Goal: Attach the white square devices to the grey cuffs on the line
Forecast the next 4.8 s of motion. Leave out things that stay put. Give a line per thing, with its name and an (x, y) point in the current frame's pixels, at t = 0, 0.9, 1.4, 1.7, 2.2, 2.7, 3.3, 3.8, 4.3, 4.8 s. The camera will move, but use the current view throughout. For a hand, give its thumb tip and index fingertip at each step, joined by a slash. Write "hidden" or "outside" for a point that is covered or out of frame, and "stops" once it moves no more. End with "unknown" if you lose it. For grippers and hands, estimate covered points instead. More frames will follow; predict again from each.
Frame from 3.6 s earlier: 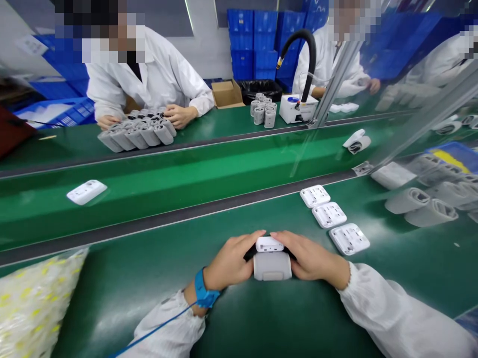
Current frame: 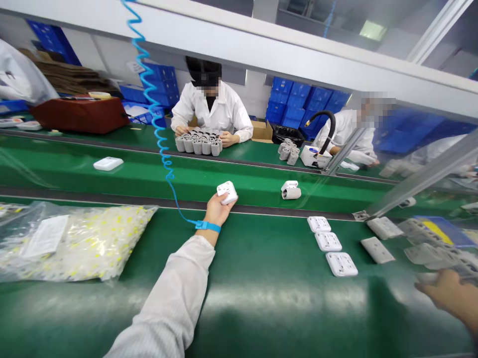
white square device: (227, 192) (279, 206) (286, 207) (289, 212) (290, 211) (294, 216) (293, 220) (309, 210) (309, 218) (308, 221)
grey cuff: (429, 279) (287, 229) (289, 228) (291, 229) (291, 228) (294, 234) (293, 238) (298, 229) (302, 238) (305, 239)
left hand: (228, 193)/(226, 188) (276, 227)/(275, 215) (279, 233)/(281, 216) (280, 243)/(284, 218) (279, 243)/(280, 219) (280, 247)/(286, 223) (280, 247)/(283, 228) (287, 238)/(287, 229) (288, 250)/(285, 237) (280, 252)/(286, 245)
right hand: (413, 273)/(423, 264) (289, 233)/(285, 225) (289, 231)/(285, 228) (291, 230)/(287, 229) (291, 232)/(287, 229) (286, 233)/(287, 238) (284, 234)/(283, 244) (297, 240)/(292, 223) (293, 253)/(286, 231) (295, 254)/(288, 230)

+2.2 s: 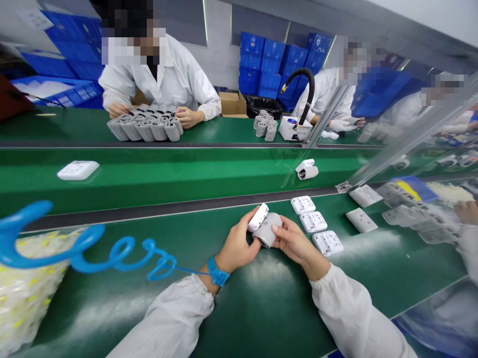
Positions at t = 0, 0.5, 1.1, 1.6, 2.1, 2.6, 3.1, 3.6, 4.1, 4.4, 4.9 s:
white square device: (258, 217) (266, 224) (266, 225) (284, 217) (287, 225) (286, 227) (291, 225) (273, 202) (250, 158) stops
grey cuff: (267, 230) (275, 235) (276, 241) (284, 238) (289, 247) (291, 246) (295, 242) (278, 218) (254, 168) stops
white square device: (78, 170) (78, 170) (78, 170) (78, 170) (78, 170) (78, 170) (78, 170) (78, 170) (78, 170) (194, 162) (216, 174)
grey cuff: (361, 220) (361, 220) (361, 220) (361, 220) (361, 220) (361, 220) (361, 220) (361, 220) (364, 221) (344, 218) (299, 211)
left hand: (260, 239)/(258, 211) (261, 243)/(265, 214) (262, 242)/(264, 218) (267, 235)/(267, 222) (270, 247)/(267, 230) (262, 248)/(268, 238) (261, 246)/(264, 241) (252, 210)/(254, 201) (226, 167)/(228, 157) (202, 159)/(188, 162) (225, 177)/(219, 172)
right hand: (272, 226)/(268, 221) (267, 226)/(270, 228) (264, 227)/(266, 236) (279, 235)/(272, 213) (276, 248)/(267, 222) (280, 246)/(269, 222) (275, 249)/(269, 223) (314, 226)/(315, 208) (359, 227)/(372, 221) unknown

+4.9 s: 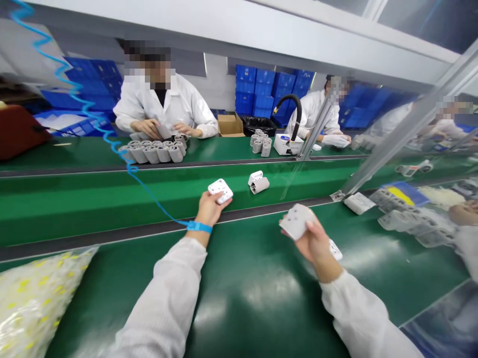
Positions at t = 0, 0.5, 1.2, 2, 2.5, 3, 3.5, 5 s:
white square device: (220, 191) (247, 221) (256, 224) (261, 231) (263, 226) (273, 243) (272, 245) (272, 234)
grey cuff: (297, 221) (268, 235) (268, 237) (269, 243) (264, 248) (274, 269) (270, 268) (271, 255)
left hand: (226, 192)/(221, 188) (253, 229)/(249, 218) (257, 238)/(256, 219) (258, 249)/(267, 226) (266, 246)/(262, 233) (275, 267)/(274, 251) (258, 259)/(270, 250) (264, 252)/(264, 244)
right hand: (309, 222)/(302, 205) (272, 239)/(269, 221) (269, 239)/(267, 223) (265, 238)/(268, 236) (280, 227)/(275, 231) (278, 261)/(266, 240) (278, 259)/(265, 241) (279, 249)/(270, 226)

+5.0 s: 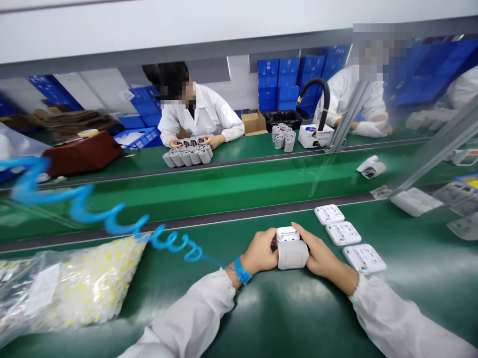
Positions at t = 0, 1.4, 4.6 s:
white square device: (288, 234) (251, 176) (302, 172)
grey cuff: (292, 255) (252, 186) (312, 178)
white square device: (329, 214) (329, 214) (256, 209)
grey cuff: (415, 202) (410, 198) (299, 226)
left hand: (284, 252)/(284, 243) (249, 181)/(246, 179) (257, 209)/(250, 205)
right hand: (301, 250)/(291, 225) (389, 204)/(415, 197) (297, 237)/(297, 217)

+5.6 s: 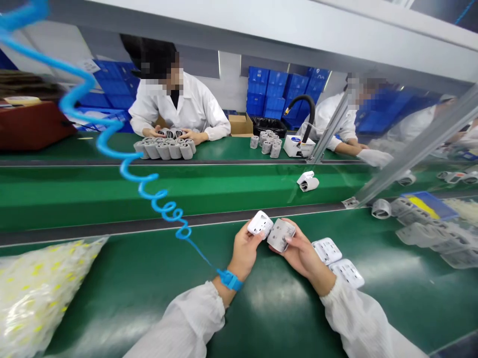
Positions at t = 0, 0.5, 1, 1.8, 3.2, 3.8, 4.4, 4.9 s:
white square device: (260, 225) (255, 223) (259, 223) (267, 227) (289, 236) (291, 241) (291, 244) (296, 245)
grey cuff: (281, 235) (282, 230) (279, 236) (279, 236) (288, 256) (296, 262) (294, 266) (299, 268)
left hand: (264, 231)/(261, 218) (260, 226)/(258, 218) (266, 229)/(262, 217) (269, 238)/(269, 221) (276, 257)/(277, 238) (281, 261)/(284, 242) (279, 259)/(282, 244) (270, 255)/(274, 231)
right hand: (285, 238)/(284, 220) (300, 226)/(293, 224) (285, 240)/(283, 223) (282, 238)/(284, 226) (286, 254)/(282, 231) (285, 259)/(279, 232) (287, 257)/(280, 231) (283, 258)/(280, 228)

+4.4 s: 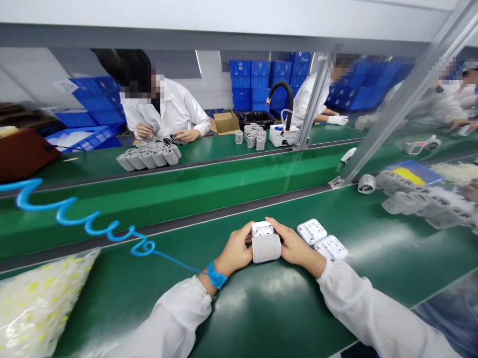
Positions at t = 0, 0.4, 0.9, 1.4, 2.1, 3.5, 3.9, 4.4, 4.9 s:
white square device: (262, 229) (276, 231) (276, 213) (261, 173) (280, 167) stops
grey cuff: (266, 248) (277, 250) (273, 228) (261, 183) (285, 174) stops
white square device: (311, 231) (311, 231) (311, 231) (311, 231) (315, 232) (251, 219) (256, 221) (262, 221) (261, 222)
grey cuff: (367, 184) (367, 184) (367, 184) (367, 184) (371, 185) (271, 224) (272, 224) (275, 228) (275, 231)
left hand: (263, 245)/(265, 230) (256, 242)/(258, 220) (253, 219)/(252, 203) (243, 181)/(242, 173) (315, 239)/(312, 226) (260, 224)/(258, 211) (261, 231)/(261, 210) (264, 238)/(266, 210) (263, 240)/(269, 214)
right hand: (272, 242)/(263, 219) (270, 243)/(263, 216) (304, 225)/(301, 207) (368, 193)/(370, 193) (365, 189)/(380, 184) (270, 229)/(271, 211) (268, 229)/(270, 213) (272, 223)/(272, 219) (271, 224)/(272, 222)

